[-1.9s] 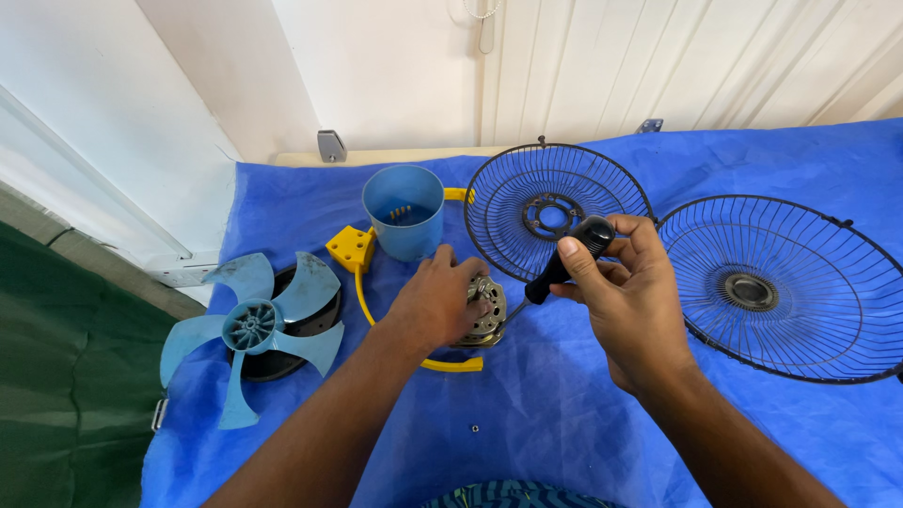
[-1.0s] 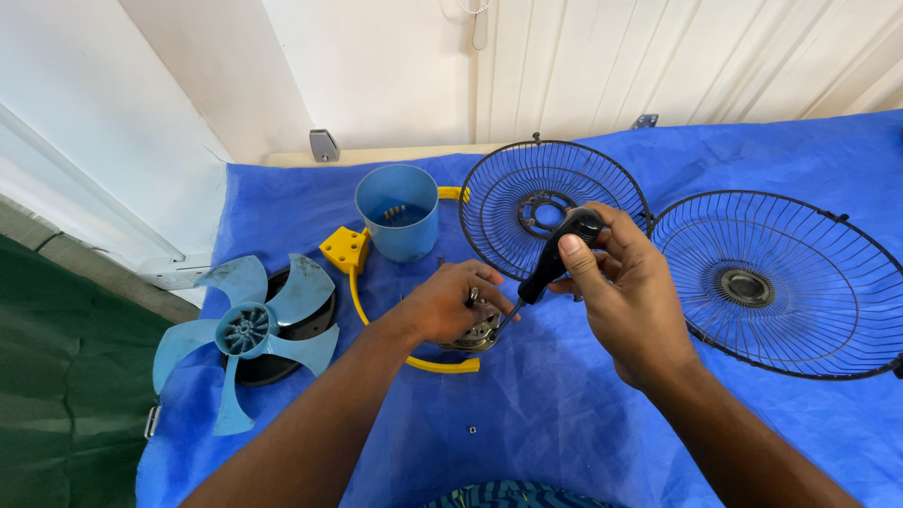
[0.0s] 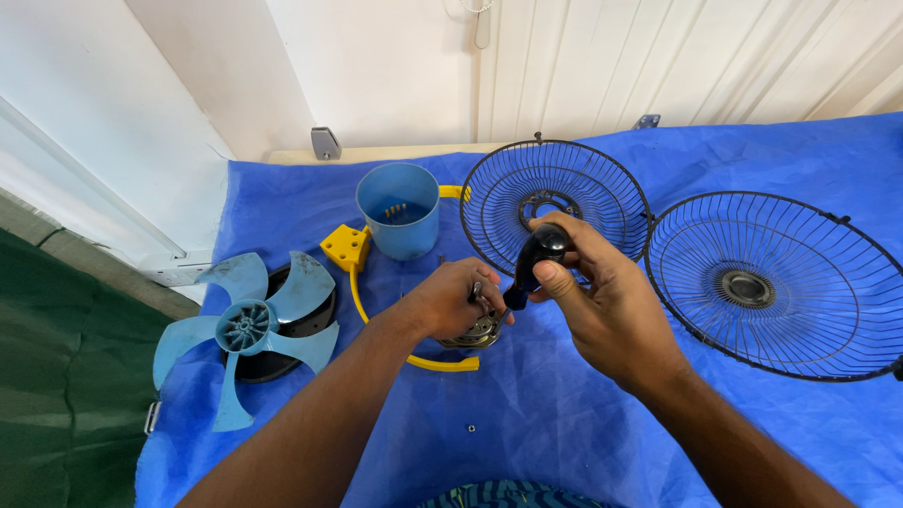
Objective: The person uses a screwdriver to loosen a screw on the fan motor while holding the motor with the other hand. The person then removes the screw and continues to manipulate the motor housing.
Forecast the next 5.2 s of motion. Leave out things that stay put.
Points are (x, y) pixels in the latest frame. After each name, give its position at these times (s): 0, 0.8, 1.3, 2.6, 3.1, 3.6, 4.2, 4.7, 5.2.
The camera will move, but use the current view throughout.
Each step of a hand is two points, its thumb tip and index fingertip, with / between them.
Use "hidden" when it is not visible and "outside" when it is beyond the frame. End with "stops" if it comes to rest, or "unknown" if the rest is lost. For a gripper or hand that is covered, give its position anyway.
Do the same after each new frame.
left hand: (480, 308)/(497, 287) (492, 311)/(500, 291) (506, 290)/(533, 253) (514, 317)/(519, 287) (515, 329)/(521, 281) (515, 320)/(511, 288) (514, 321)/(517, 286) (522, 327)/(505, 290) (523, 320)/(506, 287)
right hand: (535, 265)/(529, 225) (540, 260)/(519, 229) (549, 275)/(517, 231) (549, 249)/(536, 247) (538, 265)/(527, 250) (535, 261)/(531, 248) (541, 258)/(531, 231) (539, 253)/(523, 241) (531, 257)/(524, 242)

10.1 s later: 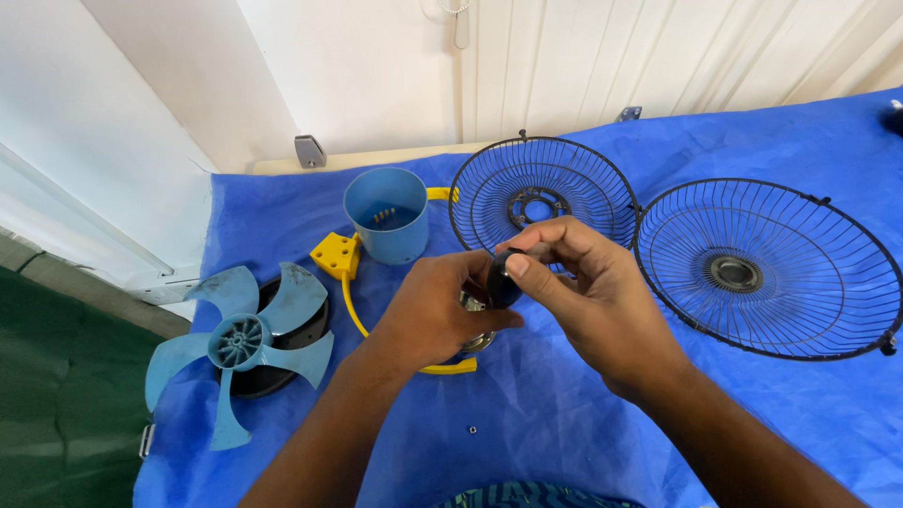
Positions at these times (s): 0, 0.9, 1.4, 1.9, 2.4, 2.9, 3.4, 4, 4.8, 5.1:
black-handled screwdriver: (502, 289) (502, 291) (503, 296) (504, 301) (507, 302) stops
left hand: (519, 329)/(496, 296) (514, 331)/(502, 292) (499, 328)/(502, 296) (504, 337)/(493, 301) (495, 326)/(501, 304) (500, 329)/(492, 297) (510, 334)/(503, 300) (505, 331)/(503, 300) (507, 337)/(509, 305) (519, 343)/(498, 312)
right hand: (515, 267)/(510, 256) (515, 267)/(506, 256) (524, 272)/(499, 258) (528, 272)/(508, 259) (534, 266)/(507, 240) (526, 272)/(506, 263) (533, 267)/(517, 258) (532, 274)/(506, 260) (532, 276)/(505, 264) (523, 281)/(508, 273)

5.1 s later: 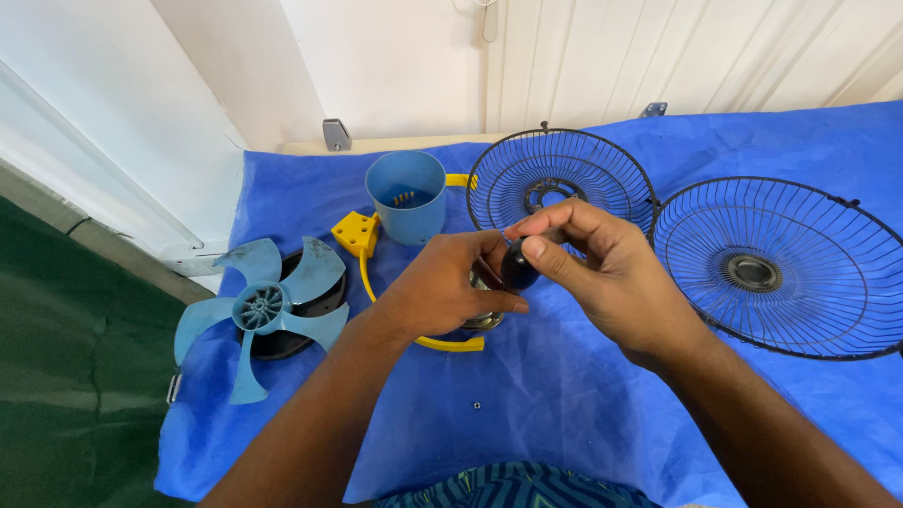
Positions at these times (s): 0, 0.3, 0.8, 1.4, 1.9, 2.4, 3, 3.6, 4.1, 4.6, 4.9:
black-handled screwdriver: (516, 274) (518, 272) (517, 273) (494, 253) (460, 256) (452, 261) (419, 271) (423, 274) (428, 262) (437, 270) (490, 242)
left hand: (524, 311)/(505, 281) (511, 304)/(517, 271) (524, 308)/(507, 279) (503, 288)/(496, 264) (464, 287)/(469, 251) (460, 290)/(460, 251) (441, 301)/(431, 260) (435, 313)/(421, 251) (443, 296)/(435, 265) (441, 328)/(420, 259) (454, 347)/(435, 262)
right hand: (530, 245)/(516, 239) (536, 236)/(515, 236) (531, 247)/(524, 232) (519, 216)/(512, 195) (469, 237)/(466, 216) (457, 247)/(452, 221) (426, 267)/(407, 233) (425, 246)/(401, 210) (422, 272)/(395, 229) (438, 262)/(420, 215) (498, 194)/(489, 150)

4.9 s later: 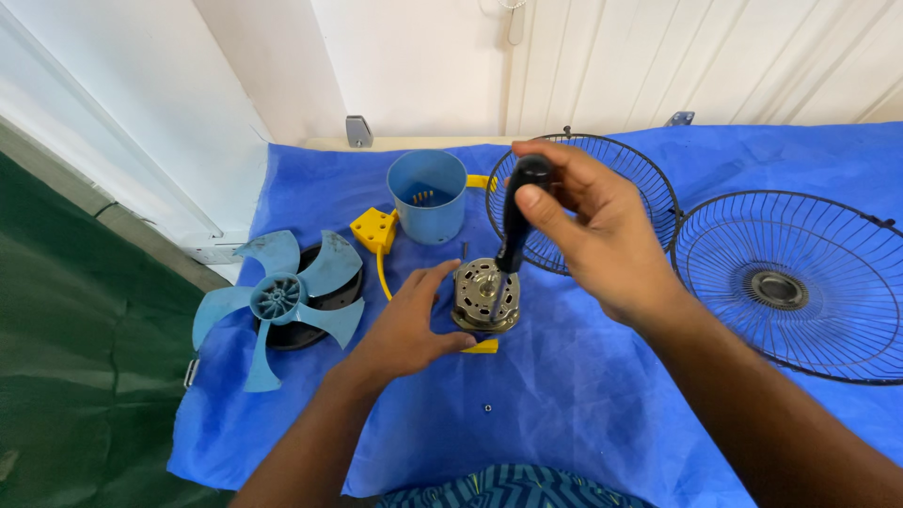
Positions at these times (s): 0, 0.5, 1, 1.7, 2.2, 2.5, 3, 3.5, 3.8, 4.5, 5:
black-handled screwdriver: (514, 246) (588, 319) (576, 305) (568, 332) (572, 337) (575, 337) (566, 241) (583, 344) stops
metal fan motor: (485, 295) (487, 289) (484, 286) (482, 285) (484, 283) (485, 284) (493, 283) (486, 279) (474, 276) (500, 274) (506, 288)
left hand: (470, 349)/(454, 264) (488, 331)/(463, 266) (483, 336)/(455, 282) (482, 331)/(460, 270) (483, 334)/(459, 276) (478, 331)/(465, 268) (503, 332)/(471, 248) (509, 312)/(458, 254) (502, 291)/(453, 254) (478, 250)/(506, 267) (466, 252)/(522, 303)
right hand: (524, 198)/(517, 154) (551, 268)/(553, 244) (546, 252)/(547, 227) (520, 288)/(506, 266) (523, 292)/(510, 264) (524, 293)/(519, 272) (560, 199)/(574, 174) (533, 298)/(537, 275) (522, 314)/(529, 292) (542, 261)/(530, 245) (515, 258)/(516, 252)

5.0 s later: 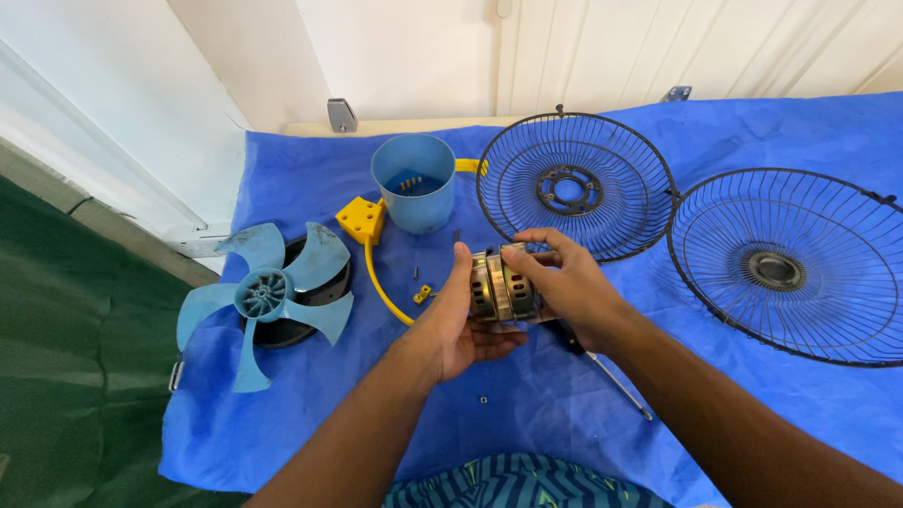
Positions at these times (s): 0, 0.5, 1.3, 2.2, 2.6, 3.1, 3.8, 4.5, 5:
metal fan motor: (499, 286) (516, 279) (517, 249) (500, 260) (499, 264) (504, 270) (505, 274) (509, 269) (526, 263)
left hand: (458, 244)/(518, 295) (475, 276)/(469, 268) (490, 271)/(480, 232) (469, 288)/(462, 267) (472, 287)/(463, 267) (471, 283)/(460, 256) (462, 269)/(459, 247) (467, 276)/(466, 237) (494, 295)/(467, 216)
right hand: (510, 250)/(511, 243) (496, 277)/(513, 231) (507, 291)/(512, 200) (482, 304)/(504, 214) (488, 311)/(511, 216) (500, 297)/(517, 221) (511, 281)/(511, 242) (519, 271)/(516, 229) (546, 252)/(517, 225)

